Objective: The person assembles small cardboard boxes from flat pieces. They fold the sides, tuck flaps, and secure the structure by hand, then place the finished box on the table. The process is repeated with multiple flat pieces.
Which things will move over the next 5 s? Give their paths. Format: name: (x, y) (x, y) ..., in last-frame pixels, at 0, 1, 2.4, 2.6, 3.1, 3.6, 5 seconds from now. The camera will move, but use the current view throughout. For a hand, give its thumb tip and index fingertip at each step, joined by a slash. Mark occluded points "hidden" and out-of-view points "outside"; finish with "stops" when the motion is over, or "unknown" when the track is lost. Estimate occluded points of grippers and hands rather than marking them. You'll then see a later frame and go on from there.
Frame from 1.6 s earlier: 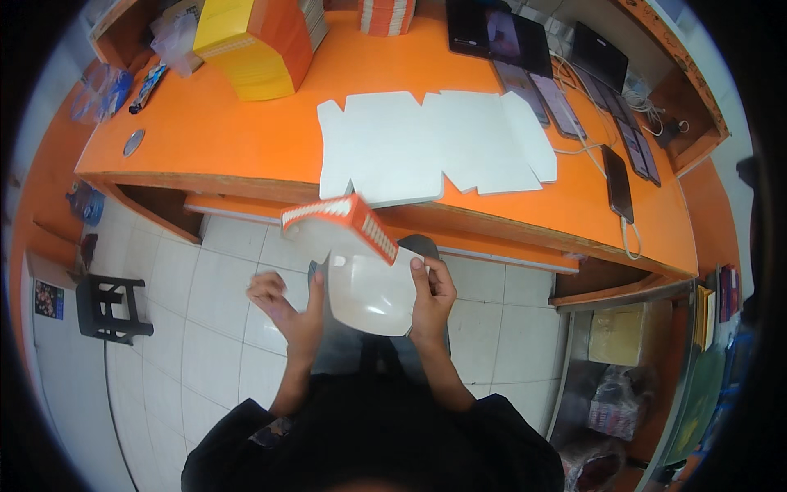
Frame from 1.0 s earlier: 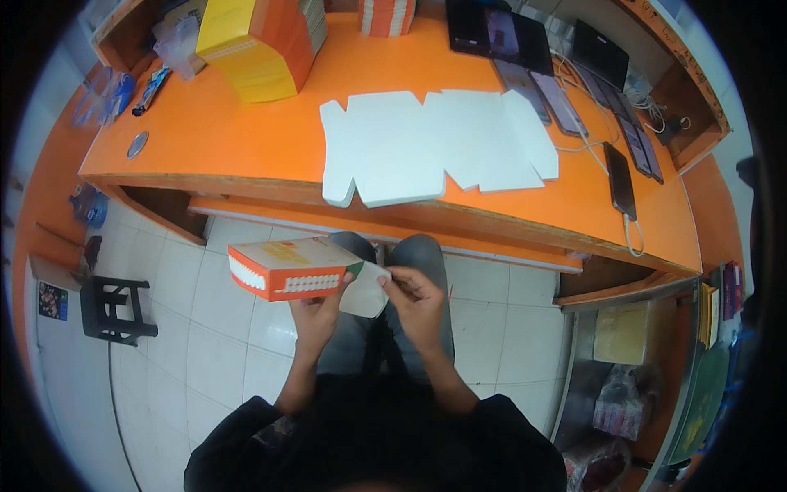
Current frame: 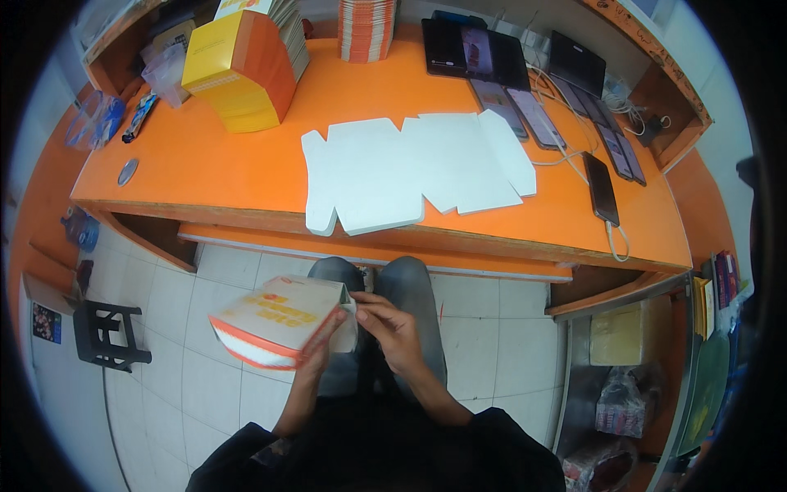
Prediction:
folded printed cardboard burger box: (293, 320) (299, 306) (346, 325) (368, 328) (359, 354) (360, 365) (352, 359)
left hand: (338, 314)/(326, 297) (344, 328)/(343, 309) (367, 326)/(371, 310) (331, 327)/(331, 300) (328, 296)/(337, 293) (355, 316)/(338, 326) (324, 306)/(303, 300)
right hand: (358, 317)/(352, 310) (348, 321)/(349, 288) (374, 299)/(376, 287) (407, 286)/(409, 282) (387, 312)/(380, 316) (385, 310)/(381, 323) (360, 319)/(369, 321)

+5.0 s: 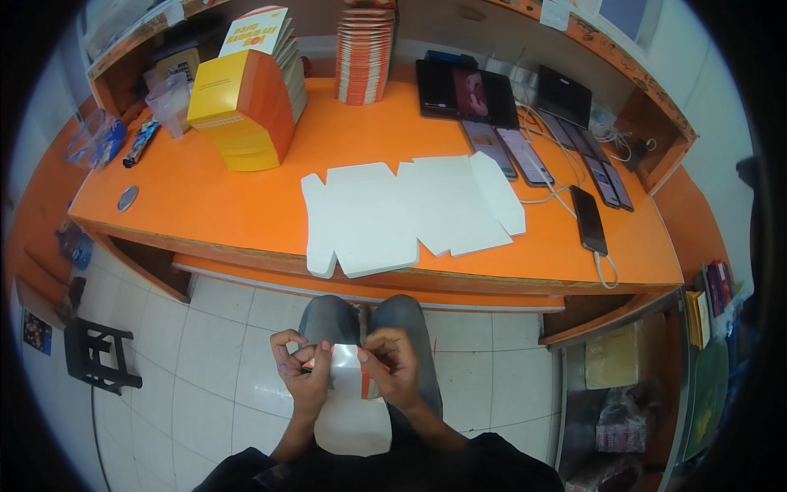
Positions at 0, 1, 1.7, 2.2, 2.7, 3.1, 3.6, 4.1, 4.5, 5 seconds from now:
folded printed cardboard burger box: (350, 394) (353, 387) (334, 359) (332, 360) (385, 342) (378, 316) (369, 322) (328, 285) stops
left hand: (322, 343)/(302, 338) (330, 358)/(321, 353) (311, 343)/(309, 323) (318, 361)/(297, 326) (381, 404)/(326, 330) (346, 371)/(317, 333) (327, 372)/(298, 335) (299, 362)/(272, 323) (300, 362)/(272, 320) (300, 362)/(282, 322)
right hand: (358, 356)/(366, 358) (358, 364)/(356, 352) (370, 344)/(371, 314) (383, 338)/(359, 317) (424, 313)/(387, 307) (416, 322)/(372, 308) (409, 320)/(376, 305) (330, 375)/(365, 295) (332, 370)/(367, 293) (335, 366)/(367, 294)

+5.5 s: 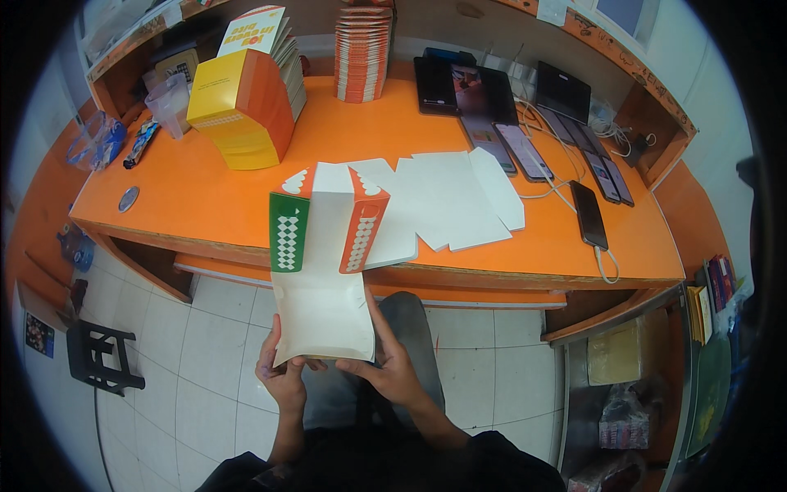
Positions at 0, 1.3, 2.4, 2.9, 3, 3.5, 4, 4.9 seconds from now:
folded printed cardboard burger box: (323, 273) (327, 157) (320, 150) stops
left hand: (299, 356)/(277, 314) (326, 232)/(294, 187) (320, 200)/(311, 211) (282, 215)/(291, 230) (274, 220)/(285, 233) (258, 219)/(271, 234) (252, 221)/(265, 238) (270, 210)/(276, 225)
right hand: (337, 364)/(365, 293) (351, 240)/(371, 207) (419, 213)/(419, 210) (377, 247)/(375, 237) (372, 253)/(370, 243) (356, 262)/(357, 255) (355, 261)/(355, 256) (363, 238)/(361, 238)

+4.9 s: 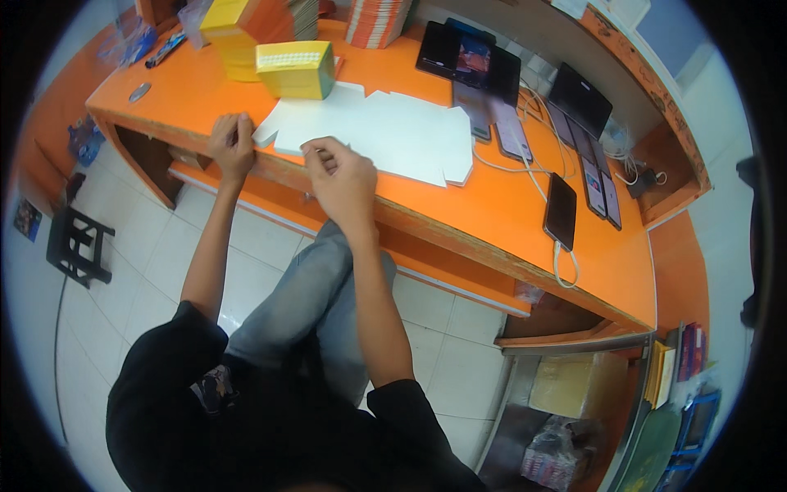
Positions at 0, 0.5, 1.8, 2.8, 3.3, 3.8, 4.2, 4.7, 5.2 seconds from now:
folded printed cardboard burger box: (298, 69) (298, 69) (298, 69) (298, 69) (298, 69) (318, 54) stops
stack of flat white box blanks: (369, 133) (369, 133) (369, 133) (349, 138) (355, 159) (371, 198) (375, 199) (329, 259) (299, 323)
left hand: (244, 114)/(247, 129) (255, 121)/(250, 140) (262, 139)/(257, 147) (276, 169)/(253, 151) (280, 135)/(245, 79) (289, 101)/(309, 75) (248, 140)/(250, 127) (262, 238)/(273, 207) (277, 287)/(281, 261)
right hand: (309, 150)/(310, 152) (426, 115)/(420, 99) (479, 85)/(493, 74) (349, 181)/(365, 136) (360, 207)/(360, 152) (411, 259)/(370, 205) (409, 255)/(380, 204) (363, 336)/(327, 295) (311, 306)/(321, 286)

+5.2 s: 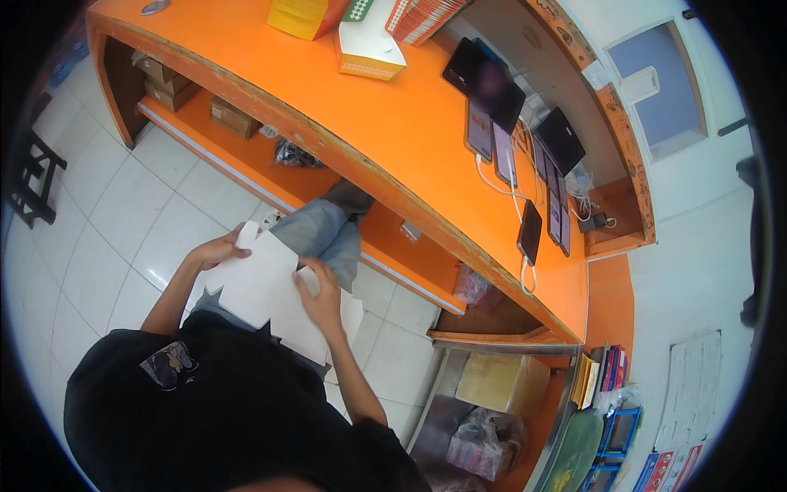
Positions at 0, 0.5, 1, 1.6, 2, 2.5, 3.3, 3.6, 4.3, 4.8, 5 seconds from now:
stack of flat white box blanks: (273, 295) (308, 275) stops
single flat white box blank: (273, 295) (295, 292) (295, 285) (293, 290) (287, 299) (288, 291) (296, 279) (296, 281) (289, 286) (288, 296) (289, 294)
left hand: (251, 255)/(255, 227) (280, 232)/(268, 223) (281, 223)/(275, 221) (271, 222)/(264, 220) (252, 237)/(253, 234) (249, 242)/(253, 219) (261, 231)/(269, 232) (262, 231)/(269, 232) (264, 249)/(265, 233) (253, 258)/(253, 246) (256, 255)/(257, 241)
right hand: (290, 279)/(300, 260) (293, 251)/(302, 245) (294, 246)/(303, 236) (292, 248)/(293, 240) (269, 275)/(271, 258) (275, 263)/(279, 249) (295, 250)/(301, 244) (300, 265)/(311, 248) (310, 280)/(312, 274) (296, 309)/(301, 292) (291, 310)/(303, 287)

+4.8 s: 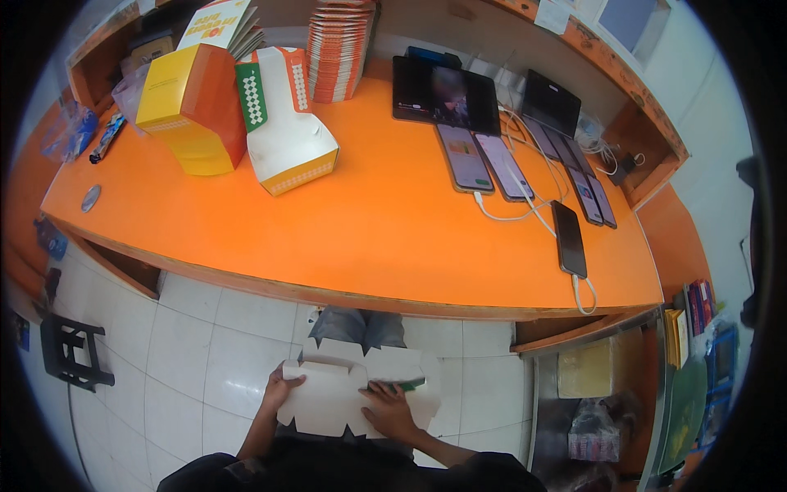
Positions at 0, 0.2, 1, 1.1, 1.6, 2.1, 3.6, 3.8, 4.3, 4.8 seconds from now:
single flat white box blank: (353, 399) (352, 397) (343, 395) (345, 393) (346, 383) (342, 379) (322, 361) (341, 361) (361, 376) (351, 357)
left hand: (305, 378)/(301, 365) (306, 375)/(301, 361) (301, 371)/(297, 360) (303, 371)/(299, 359) (306, 363)/(302, 351) (286, 358)/(278, 344) (250, 347)/(241, 328) (271, 367)/(275, 354) (314, 399)/(329, 378) (290, 363)/(295, 337)
right hand: (365, 407)/(363, 391) (360, 411)/(363, 386) (337, 392)/(327, 361) (349, 379)/(340, 349) (343, 383)/(345, 347) (397, 338)/(400, 320) (400, 368)/(397, 347) (412, 354)/(416, 334) (411, 340)/(412, 325) (412, 351)/(420, 327)

